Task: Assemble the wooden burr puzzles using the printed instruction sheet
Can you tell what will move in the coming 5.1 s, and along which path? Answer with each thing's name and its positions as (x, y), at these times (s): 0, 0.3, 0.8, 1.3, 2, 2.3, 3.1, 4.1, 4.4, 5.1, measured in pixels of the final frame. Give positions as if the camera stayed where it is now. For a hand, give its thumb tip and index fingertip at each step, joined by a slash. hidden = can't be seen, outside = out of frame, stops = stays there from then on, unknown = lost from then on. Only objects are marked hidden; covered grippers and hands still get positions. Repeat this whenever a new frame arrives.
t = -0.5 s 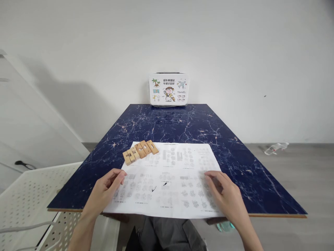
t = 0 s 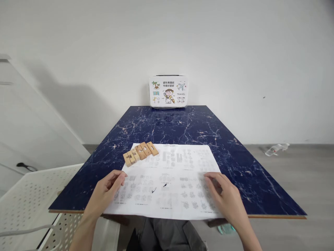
small notched wooden block: (127, 160) (127, 160) (127, 160) (127, 160) (127, 160) (127, 160) (127, 160) (127, 158) (127, 160) (185, 185)
small notched wooden block: (131, 157) (131, 157) (131, 157) (131, 157) (131, 157) (131, 157) (131, 157) (131, 156) (131, 157) (190, 182)
small notched wooden block: (136, 155) (136, 155) (136, 155) (136, 155) (136, 155) (136, 155) (136, 155) (135, 155) (136, 155) (195, 180)
left hand: (125, 175)/(124, 182) (126, 175)/(125, 181) (127, 176)/(126, 181) (126, 176)/(126, 181) (127, 176)/(127, 180) (127, 176)/(127, 181) (128, 174)/(127, 178) (137, 159)/(131, 147) (139, 160)/(131, 148) (197, 195)/(195, 170)

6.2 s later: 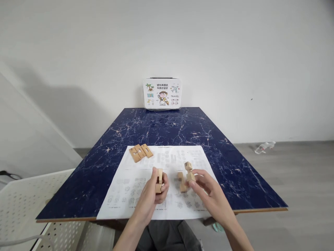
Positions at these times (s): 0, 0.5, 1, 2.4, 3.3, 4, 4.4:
small notched wooden block: (159, 181) (164, 172) (169, 176) (176, 192) (170, 183) (170, 185) (170, 188)
small notched wooden block: (182, 182) (182, 182) (182, 182) (182, 182) (182, 182) (186, 180) (182, 190)
small notched wooden block: (190, 173) (187, 168) (185, 167) (174, 185) (169, 177) (169, 178) (168, 181)
left hand: (159, 167)/(166, 183) (167, 174)/(171, 178) (177, 184)/(169, 164) (184, 205)/(178, 181) (179, 191)/(170, 171) (180, 195)/(170, 170) (179, 198)/(169, 171)
right hand: (191, 181)/(188, 177) (189, 174)/(186, 174) (194, 170)/(185, 169) (181, 180)/(186, 189) (187, 174)/(185, 178) (187, 187)/(182, 171) (186, 190)/(176, 180)

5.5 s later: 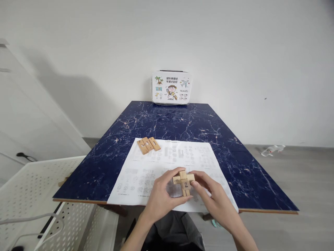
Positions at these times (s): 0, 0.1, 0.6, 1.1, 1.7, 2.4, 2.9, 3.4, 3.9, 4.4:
small notched wooden block: (184, 183) (184, 183) (186, 190) (188, 183) (211, 144) stops
small notched wooden block: (186, 185) (186, 186) (185, 192) (187, 181) (211, 144) (212, 146) stops
small notched wooden block: (183, 179) (183, 179) (184, 189) (184, 181) (210, 144) (211, 146) stops
left hand: (192, 198)/(186, 170) (193, 200)/(186, 172) (195, 212)/(190, 178) (192, 201)/(184, 165) (189, 193)/(185, 171) (188, 190)/(188, 177) (188, 189)/(189, 180) (188, 189)/(188, 180) (189, 188)/(189, 178) (189, 188)/(191, 180)
right hand: (192, 182)/(188, 175) (193, 183)/(190, 180) (191, 186)/(204, 201) (194, 176)/(199, 197) (214, 143)/(216, 156) (200, 174)/(204, 184) (200, 174)/(204, 184) (200, 174)/(204, 184) (199, 171)/(203, 180) (197, 169)/(201, 177)

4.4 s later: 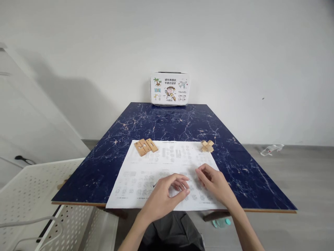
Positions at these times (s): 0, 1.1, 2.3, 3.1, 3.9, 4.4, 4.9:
flat wooden piece with side notch: (140, 149) (144, 155) (141, 164) (138, 160) (146, 162) (148, 170) (148, 167)
flat wooden piece with side notch: (145, 146) (150, 155) (150, 160) (150, 160) (150, 160) hidden hidden
flat wooden piece with closed slot: (152, 145) (157, 156) (159, 157) (159, 151) (157, 151) (153, 158) (154, 157)
left hand: (188, 188)/(190, 180) (160, 170)/(158, 154) (147, 172)/(141, 152) (143, 163)/(136, 149) (146, 155)/(148, 155) (148, 161)/(150, 160) (145, 159)/(146, 159)
right hand: (196, 170)/(199, 177) (196, 171)/(198, 178) (158, 167)/(157, 149) (156, 162)/(159, 145) (159, 161)/(156, 145) (156, 171)/(150, 149) (157, 170)/(151, 150)

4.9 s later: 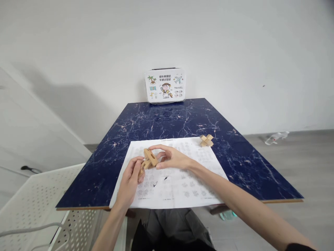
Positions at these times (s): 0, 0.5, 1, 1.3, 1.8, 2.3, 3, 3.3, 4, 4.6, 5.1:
flat wooden piece with side notch: (145, 168) (148, 167) (149, 162) (149, 162) (149, 162) (151, 162) (154, 161) (154, 161) (145, 158) (140, 155) (138, 153)
flat wooden piece with side notch: (149, 161) (149, 161) (149, 161) (149, 161) (149, 161) (149, 161) (149, 161) (149, 161) (149, 161) (155, 158) (154, 155)
flat wooden piece with closed slot: (151, 158) (150, 162) (152, 157) (151, 160) (152, 159) (153, 160) (148, 165) (148, 165) (142, 162) (138, 159) (136, 158)
left hand: (142, 161)/(144, 160) (146, 161)/(145, 161) (145, 161)/(147, 171) (145, 162)/(145, 170) (145, 162)/(144, 171) (146, 163)/(145, 171) (146, 163)/(146, 172) (147, 163)/(148, 170) (140, 160)/(139, 170) (138, 159)/(136, 171) (138, 160)/(134, 170)
right hand: (155, 170)/(149, 150) (156, 180)/(146, 156) (155, 172)/(150, 148) (156, 178)/(148, 150) (156, 178)/(147, 149) (157, 177)/(147, 150) (152, 183)/(144, 154) (151, 183)/(143, 155) (150, 181)/(144, 155) (156, 169)/(155, 161) (159, 158)/(159, 155)

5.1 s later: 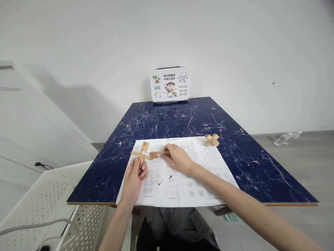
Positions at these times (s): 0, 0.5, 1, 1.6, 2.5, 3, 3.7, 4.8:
flat wooden piece with side notch: (144, 151) (143, 150) (145, 151) (146, 151) (152, 159) (152, 160) (154, 165) (190, 141)
flat wooden piece with side notch: (159, 153) (155, 151) (150, 159) (150, 156) (152, 164) (151, 165) (152, 169) (190, 142)
flat wooden piece with closed slot: (141, 155) (142, 156) (142, 156) (144, 158) (152, 164) (154, 163) (157, 167) (191, 140)
left hand: (143, 158)/(140, 167) (145, 159)/(142, 166) (151, 163)/(146, 168) (151, 162)/(150, 167) (156, 171)/(158, 179) (157, 171)/(161, 178) (161, 178)/(162, 186) (147, 167)/(149, 173)
right hand: (164, 156)/(164, 154) (161, 152)/(161, 150) (158, 158)/(162, 157) (158, 154)/(162, 155) (158, 162)/(159, 166) (158, 163)/(159, 167) (160, 167)/(161, 169) (195, 143)/(190, 146)

